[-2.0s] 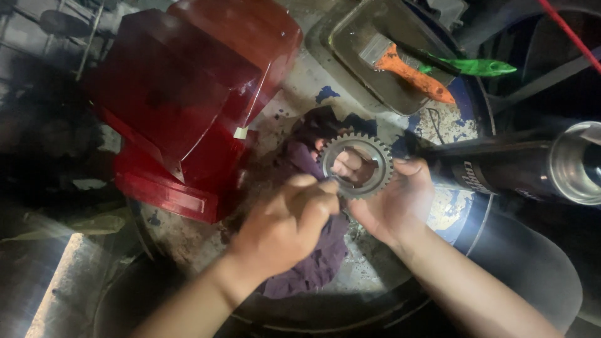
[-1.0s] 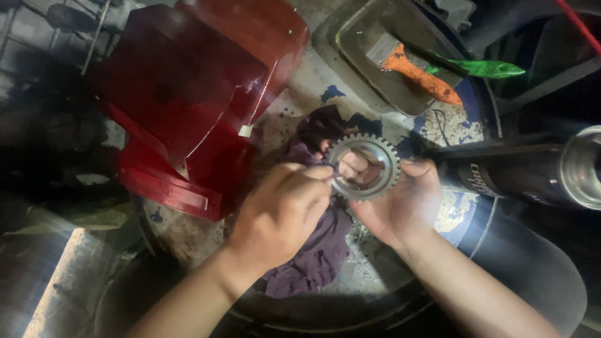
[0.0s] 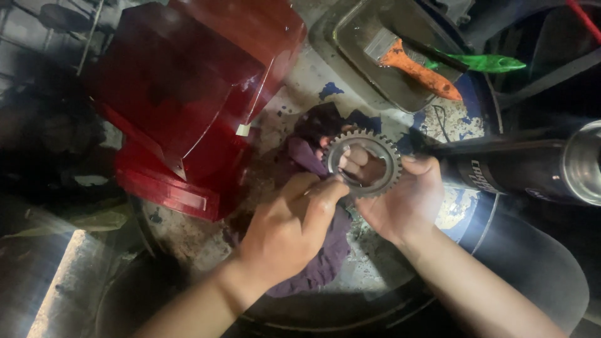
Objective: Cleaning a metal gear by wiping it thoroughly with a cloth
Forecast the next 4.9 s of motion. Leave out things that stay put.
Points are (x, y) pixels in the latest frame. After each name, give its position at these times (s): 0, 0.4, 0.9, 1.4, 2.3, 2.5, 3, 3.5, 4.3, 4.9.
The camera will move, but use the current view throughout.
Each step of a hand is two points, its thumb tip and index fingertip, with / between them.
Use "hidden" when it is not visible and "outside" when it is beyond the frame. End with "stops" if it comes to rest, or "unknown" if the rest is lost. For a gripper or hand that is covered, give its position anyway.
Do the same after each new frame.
silver metal gear: (363, 162) (367, 162) (371, 161) (369, 165) (355, 180) (355, 175) (369, 168) (372, 162) (369, 159) (365, 164)
purple cloth: (333, 230) (318, 175) (326, 223) (329, 222) (321, 221) (323, 225) (331, 227) (325, 223) (318, 215) (326, 223)
left hand: (329, 199)/(342, 186) (354, 210)/(352, 205) (332, 198)/(325, 188) (331, 188)/(327, 185) (323, 166)/(325, 161) (323, 173)/(320, 177) (331, 177)/(332, 182) (334, 183)/(332, 181) (316, 170)/(318, 162) (330, 180)/(330, 179)
right hand: (408, 160)/(346, 134) (415, 160)/(353, 133) (411, 155)/(357, 133) (413, 160)/(361, 140) (383, 182)/(337, 153) (389, 175)/(338, 146) (408, 150)/(354, 136) (414, 141)/(353, 130) (410, 146)/(354, 133) (405, 154)/(344, 132)

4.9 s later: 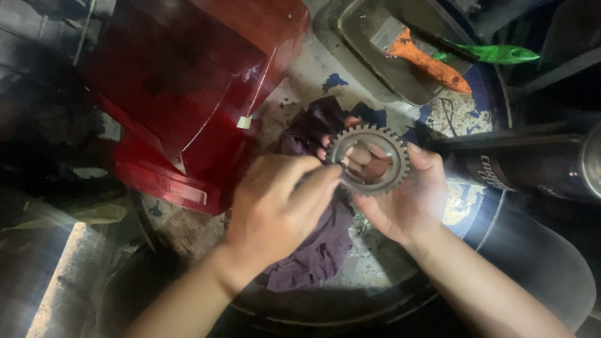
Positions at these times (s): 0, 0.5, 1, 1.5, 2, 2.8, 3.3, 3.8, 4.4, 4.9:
silver metal gear: (369, 160) (367, 163) (365, 167) (356, 178) (371, 160) (369, 163) (371, 160) (378, 157) stops
purple cloth: (329, 220) (331, 225) (325, 222) (332, 247) (332, 237) (332, 243) (332, 242) (329, 224) (334, 233) (336, 235)
left hand: (334, 176)/(334, 174) (337, 180)/(331, 175) (331, 165)/(327, 166) (356, 191)/(357, 182) (346, 195)/(350, 189) (351, 198)/(353, 195) (346, 193)/(354, 187) (333, 180)/(349, 171) (337, 193)/(354, 179) (352, 199)/(356, 181)
right hand: (412, 149)/(349, 126) (407, 152)/(347, 130) (406, 153)/(346, 132) (376, 176)/(326, 147) (415, 146)/(354, 128) (413, 148)/(354, 130) (417, 146)/(354, 125) (425, 147)/(361, 121) (420, 148)/(357, 122) (420, 145)/(361, 123)

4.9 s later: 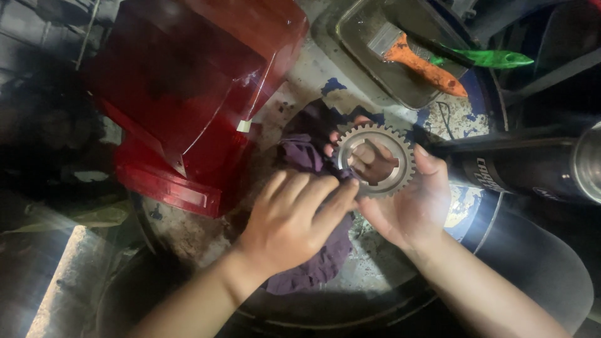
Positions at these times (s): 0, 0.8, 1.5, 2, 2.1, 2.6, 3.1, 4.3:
purple cloth: (335, 237) (324, 218) (336, 237) (326, 219) (329, 222) (317, 173) (336, 237) (334, 246)
left hand: (350, 200)/(355, 184) (318, 177)/(336, 168) (341, 199)/(352, 188) (327, 179)/(341, 168) (333, 185)/(342, 174) (347, 207)/(358, 193) (341, 198)/(354, 186) (340, 203)/(356, 193)

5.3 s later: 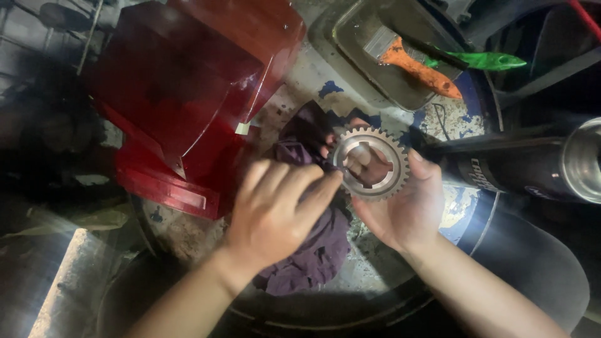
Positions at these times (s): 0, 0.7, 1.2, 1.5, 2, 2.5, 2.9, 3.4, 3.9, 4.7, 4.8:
purple cloth: (325, 220) (328, 231) (327, 221) (326, 221) (330, 228) (335, 241) (333, 232) (335, 237) (331, 229) (336, 241) (333, 228)
left hand: (324, 183)/(339, 172) (329, 184)/(346, 176) (320, 181)/(343, 169) (328, 184)/(343, 173) (333, 191)/(350, 178) (341, 208)/(355, 192) (333, 197)/(351, 183) (338, 200)/(354, 187) (334, 189)/(354, 178) (340, 203)/(355, 191) (334, 190)/(354, 180)

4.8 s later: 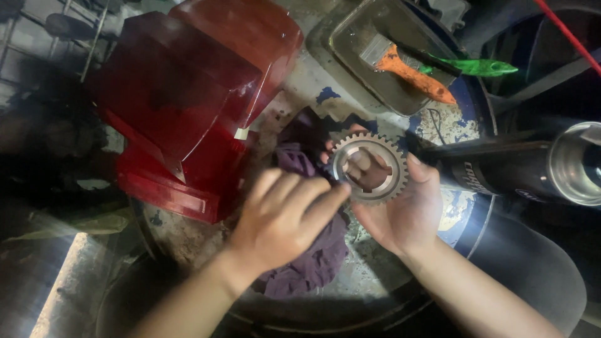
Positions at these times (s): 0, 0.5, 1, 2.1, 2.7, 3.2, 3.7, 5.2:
purple cloth: (329, 231) (325, 225) (318, 219) (328, 234) (322, 227) (330, 234) (323, 228) (324, 226)
left hand: (330, 194)/(348, 183) (324, 189)/(341, 180) (315, 180)/(332, 169) (330, 200)/(343, 189) (323, 190)/(340, 180) (325, 193)/(344, 180) (325, 189)/(341, 177) (317, 192)/(343, 180)

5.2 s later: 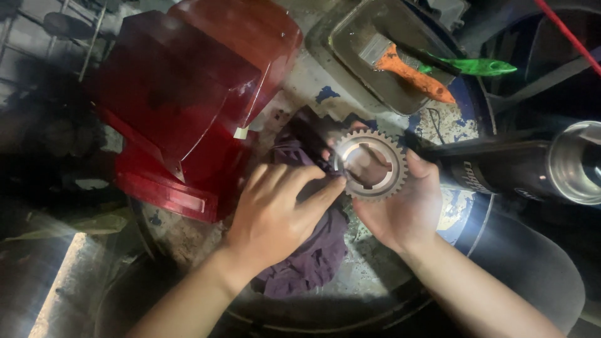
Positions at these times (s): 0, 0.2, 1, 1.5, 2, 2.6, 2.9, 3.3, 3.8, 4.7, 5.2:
silver metal gear: (369, 164) (367, 167) (364, 168) (367, 168) (365, 167) (362, 171) (367, 165) (361, 174) stops
purple cloth: (325, 225) (320, 219) (332, 244) (334, 245) (333, 241) (323, 220) (333, 238) (315, 217) (324, 222) stops
left hand: (317, 191)/(343, 179) (321, 186)/(333, 178) (335, 208)/(350, 194) (339, 208)/(354, 195) (337, 203)/(357, 187) (311, 187)/(337, 167) (332, 205)/(353, 191) (307, 178)/(330, 166) (322, 183)/(336, 173) (320, 182)/(326, 173) (318, 181)/(322, 172)
right hand: (411, 153)/(352, 129) (409, 155)/(353, 133) (407, 158)/(350, 132) (412, 159)/(355, 131) (412, 160)/(354, 133) (399, 157)/(338, 139) (410, 155)/(352, 130) (396, 160)/(341, 141) (405, 158)/(346, 133) (399, 157)/(341, 137) (394, 155)/(334, 144)

